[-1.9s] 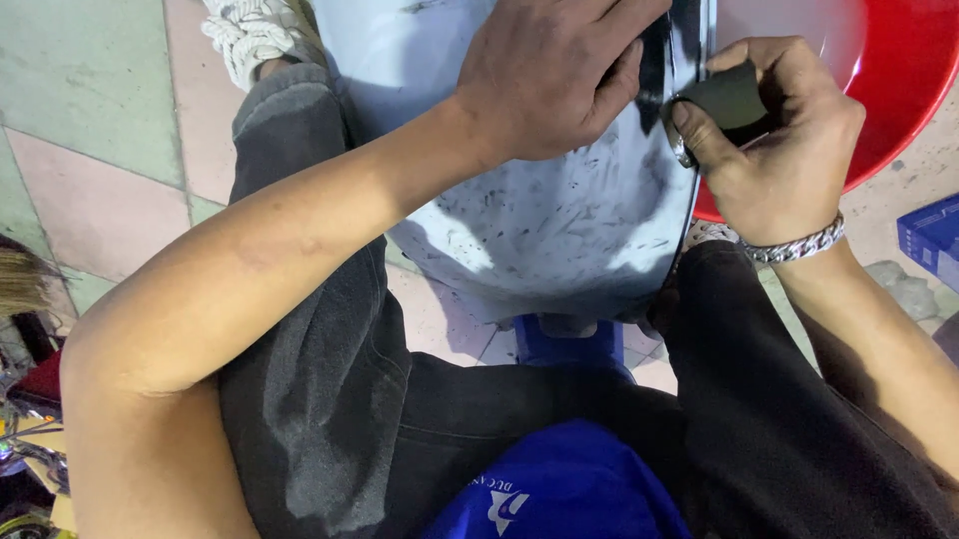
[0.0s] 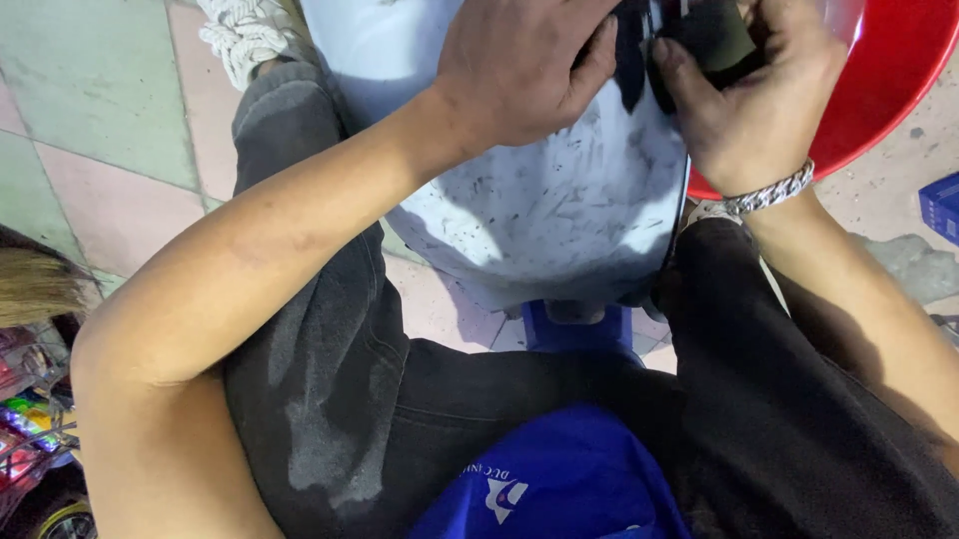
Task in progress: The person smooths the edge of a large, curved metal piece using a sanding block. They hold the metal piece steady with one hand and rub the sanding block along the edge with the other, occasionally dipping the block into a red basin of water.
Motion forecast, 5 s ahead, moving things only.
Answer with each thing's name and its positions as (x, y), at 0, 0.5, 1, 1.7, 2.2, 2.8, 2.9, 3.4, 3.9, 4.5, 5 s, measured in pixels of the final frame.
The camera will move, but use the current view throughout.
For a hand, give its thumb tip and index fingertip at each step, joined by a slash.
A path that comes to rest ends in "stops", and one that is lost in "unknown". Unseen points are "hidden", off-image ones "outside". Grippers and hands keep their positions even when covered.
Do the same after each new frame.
dark sanding block: (710, 40) (709, 85) (706, 38) (706, 44) (699, 76) (788, 48) (822, 32) (708, 17) (715, 22) (704, 64) (699, 43)
large curved pale blue metal panel: (517, 142) (518, 138) (516, 135) (519, 126) (514, 120) (531, 108) (533, 106) (532, 99) (550, 118) (581, 93) (581, 99)
left hand: (604, 19)/outside (610, 13)/outside (606, 17)/outside (609, 12)/outside (614, 22)/outside (628, 18)/outside (628, 19)/outside (624, 21)/outside (622, 24)/outside (639, 9)/outside (629, 13)/outside
right hand: (669, 54)/(715, 34) (673, 76)/(709, 45) (670, 51)/(703, 12) (673, 56)/(703, 10) (666, 76)/(699, 39) (793, 64)/(807, 13) (793, 36)/(815, 1) (659, 14)/outside (676, 16)/(716, 5) (668, 47)/(706, 43) (666, 28)/(698, 19)

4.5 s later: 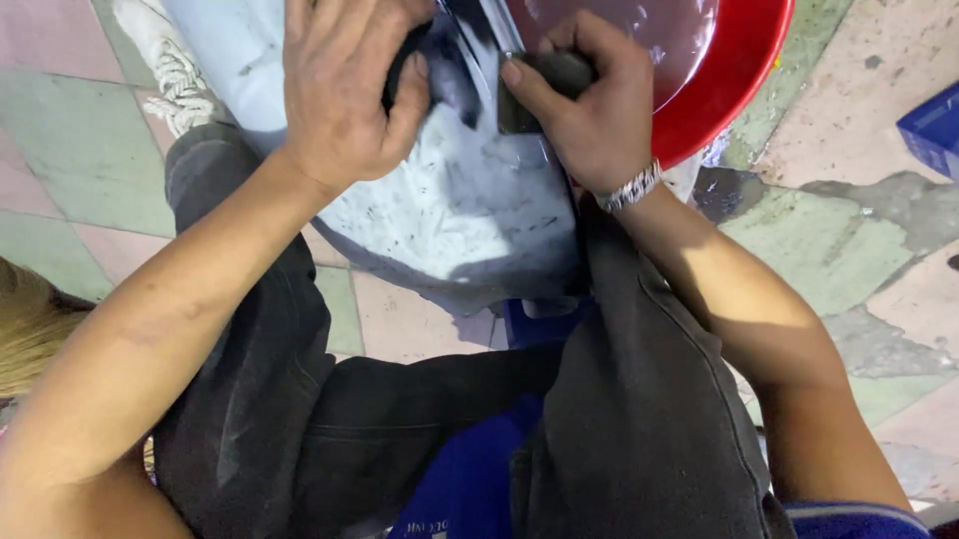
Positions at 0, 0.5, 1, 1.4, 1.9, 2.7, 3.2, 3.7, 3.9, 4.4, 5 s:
dark sanding block: (548, 81) (542, 62) (532, 53) (524, 38) (506, 36) (479, 33) (500, 30) (538, 77) (552, 96) (537, 81) (527, 68)
large curved pale blue metal panel: (402, 142) (412, 145) (414, 144) (418, 142) (415, 142) (416, 142) (411, 143) (411, 142) (413, 144) (417, 147) (423, 147)
right hand: (511, 73)/(541, 62) (507, 56)/(533, 41) (496, 44)/(524, 38) (491, 33)/(517, 14) unknown

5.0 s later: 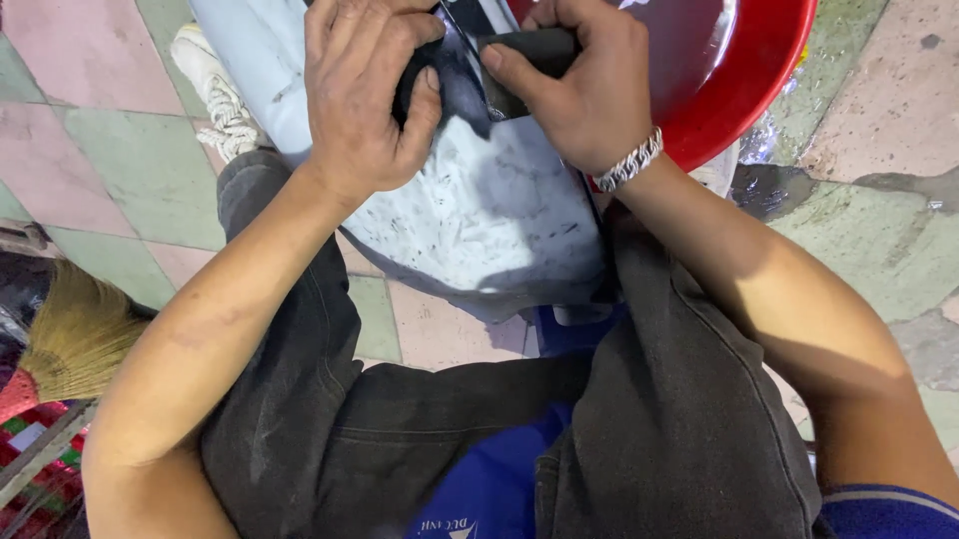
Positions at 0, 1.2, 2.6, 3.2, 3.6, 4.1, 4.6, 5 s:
dark sanding block: (533, 55) (521, 51) hidden (587, 45) (551, 31) (558, 41) (563, 74) (562, 75)

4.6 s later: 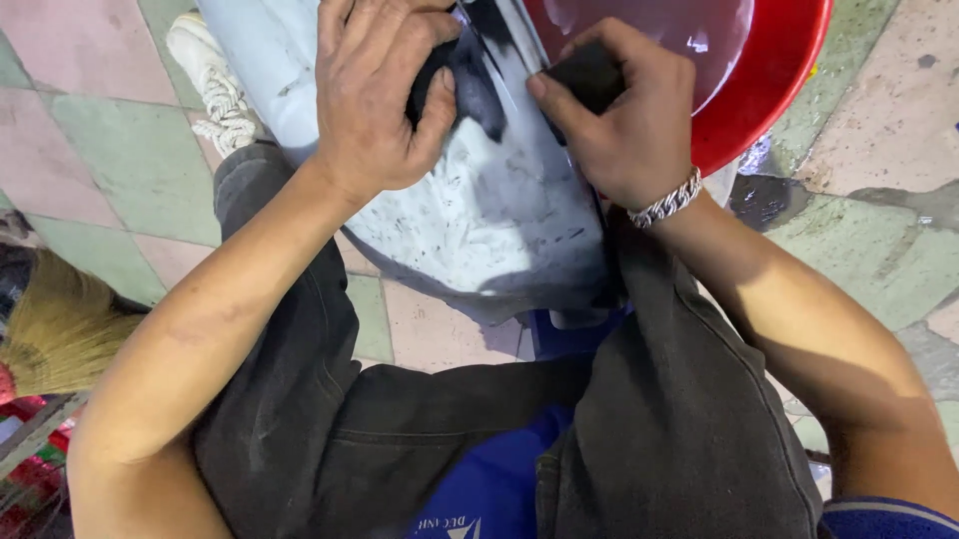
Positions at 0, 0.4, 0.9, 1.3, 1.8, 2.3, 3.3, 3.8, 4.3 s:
dark sanding block: (583, 79) (583, 81) (589, 61) (589, 59) (565, 32) (563, 32) (587, 56) (567, 30) (552, 21)
right hand: (533, 78)/(560, 59) (530, 75)/(558, 59) (526, 63)/(565, 54) (528, 61)/(564, 58) (516, 36)/(551, 10) (517, 29)/(550, 6) (530, 60)/(561, 42) (518, 33)/(555, 15) (506, 19)/outside

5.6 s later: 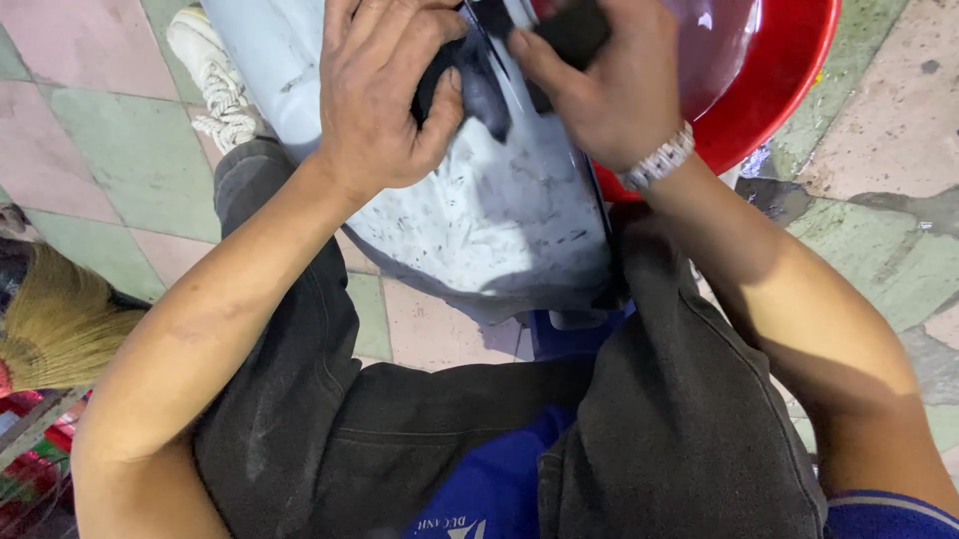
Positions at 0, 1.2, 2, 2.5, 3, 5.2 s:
dark sanding block: (569, 36) (658, 10) (539, 19) (539, 12) (553, 24) (546, 15)
right hand: (522, 43)/(551, 15) outside/(607, 10) (494, 4)/(536, 1) outside/(546, 1) (506, 27)/outside outside/(543, 6)

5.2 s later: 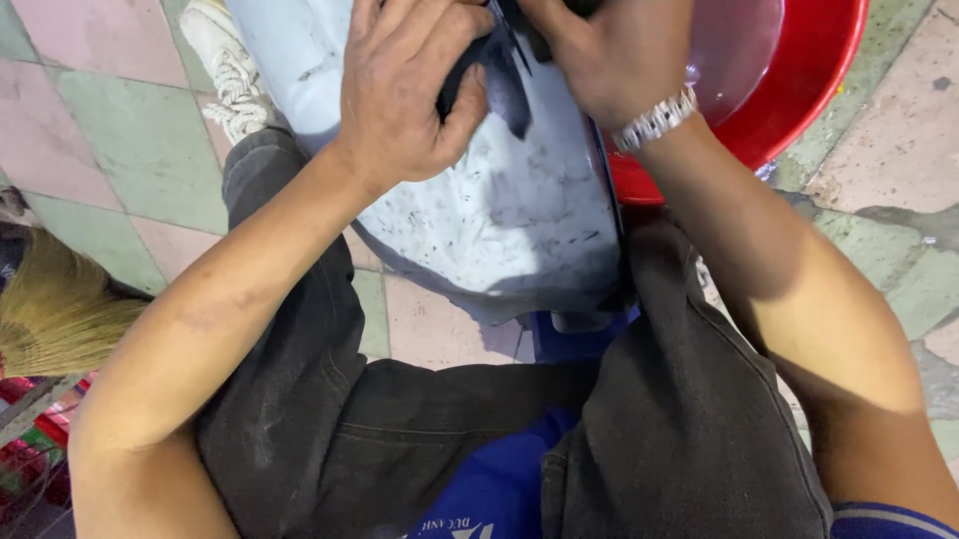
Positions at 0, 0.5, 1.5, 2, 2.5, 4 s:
dark sanding block: (562, 12) (530, 25) (533, 64) (504, 57) hidden (506, 53)
left hand: (478, 73)/(486, 33) (476, 73)/(486, 40) (473, 68)/(481, 20) (462, 57)/outside unknown
right hand: outside/(559, 3) outside/(539, 3) (538, 120)/(531, 56) (506, 135)/(506, 35) (482, 80)/outside (493, 152)/(509, 47)

